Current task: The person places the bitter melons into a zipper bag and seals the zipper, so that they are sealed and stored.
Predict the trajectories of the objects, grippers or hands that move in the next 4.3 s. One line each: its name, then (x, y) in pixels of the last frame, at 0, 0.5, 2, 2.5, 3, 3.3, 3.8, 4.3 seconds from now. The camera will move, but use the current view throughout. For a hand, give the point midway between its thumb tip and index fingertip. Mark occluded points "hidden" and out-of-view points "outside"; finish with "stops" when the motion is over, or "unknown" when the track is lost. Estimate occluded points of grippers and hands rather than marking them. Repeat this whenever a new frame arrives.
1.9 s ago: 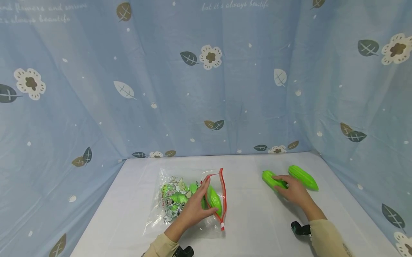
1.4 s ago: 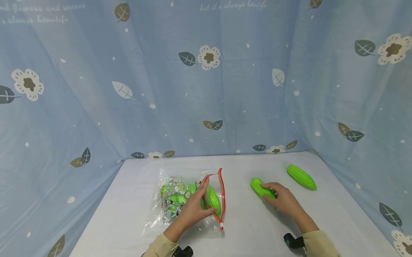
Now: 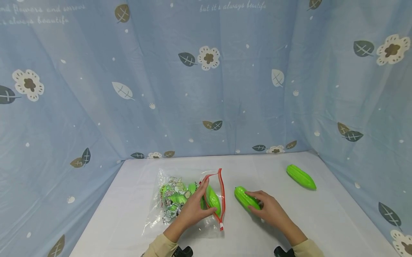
green toy bitter melon: (247, 199) (246, 199) (230, 195) (226, 195) (223, 196) (222, 196) (219, 200) (216, 202)
green toy bitter melon: (214, 201) (214, 201) (214, 201) (214, 201) (214, 201) (212, 201) (207, 203) (204, 206)
right hand: (245, 202) (245, 202) (228, 199) (223, 197) (221, 196) (221, 196) (216, 200) (215, 201)

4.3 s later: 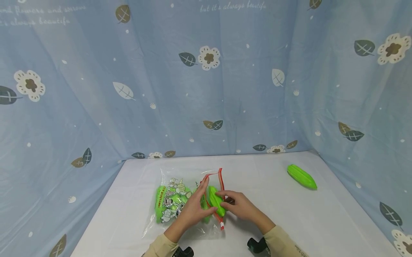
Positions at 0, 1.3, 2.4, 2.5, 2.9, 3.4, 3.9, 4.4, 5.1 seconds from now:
right hand: (215, 201) (213, 207) (216, 205) (218, 204) (225, 202) (240, 198) (258, 194) (274, 190) (294, 184)

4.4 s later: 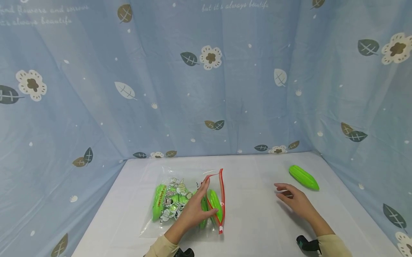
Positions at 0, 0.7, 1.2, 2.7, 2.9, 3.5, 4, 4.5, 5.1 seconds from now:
green toy bitter melon: (304, 178) (304, 178) (304, 177) (297, 182) (293, 184) (283, 188) (276, 192) (268, 196) (260, 200)
right hand: (275, 191) (296, 185) (305, 181) (299, 185) (296, 187) (286, 193) (278, 198) (270, 201) (261, 206)

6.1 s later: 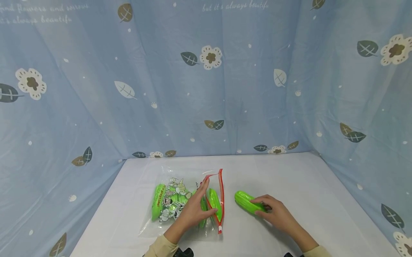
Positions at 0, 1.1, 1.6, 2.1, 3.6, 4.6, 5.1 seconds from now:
green toy bitter melon: (250, 203) (237, 197) (231, 192) (226, 190) (219, 185) (214, 184) (214, 184)
right hand: (251, 209) (238, 202) (232, 198) (227, 195) (221, 189) (217, 189) (218, 188)

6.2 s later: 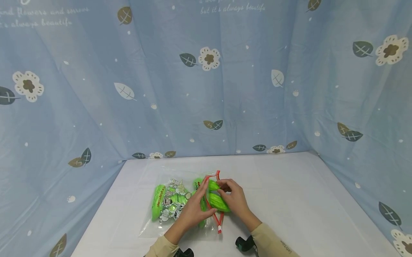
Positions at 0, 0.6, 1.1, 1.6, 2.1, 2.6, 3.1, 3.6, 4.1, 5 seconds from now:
right hand: (214, 188) (214, 189) (214, 188) (214, 188) (214, 190) (218, 192) (222, 200) (223, 206) (222, 206) (216, 210)

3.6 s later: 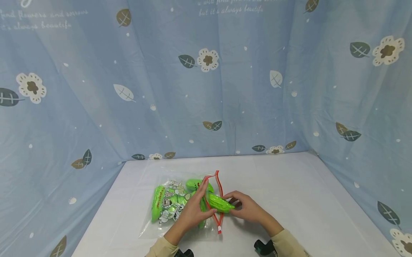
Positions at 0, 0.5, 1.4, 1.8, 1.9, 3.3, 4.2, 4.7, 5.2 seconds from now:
green toy bitter melon: (220, 203) (219, 204) (215, 207) (214, 208) (214, 208) (212, 210) stops
right hand: (222, 207) (221, 207) (215, 210) (214, 211) (214, 211) (214, 214) (214, 213) (216, 211) (218, 210)

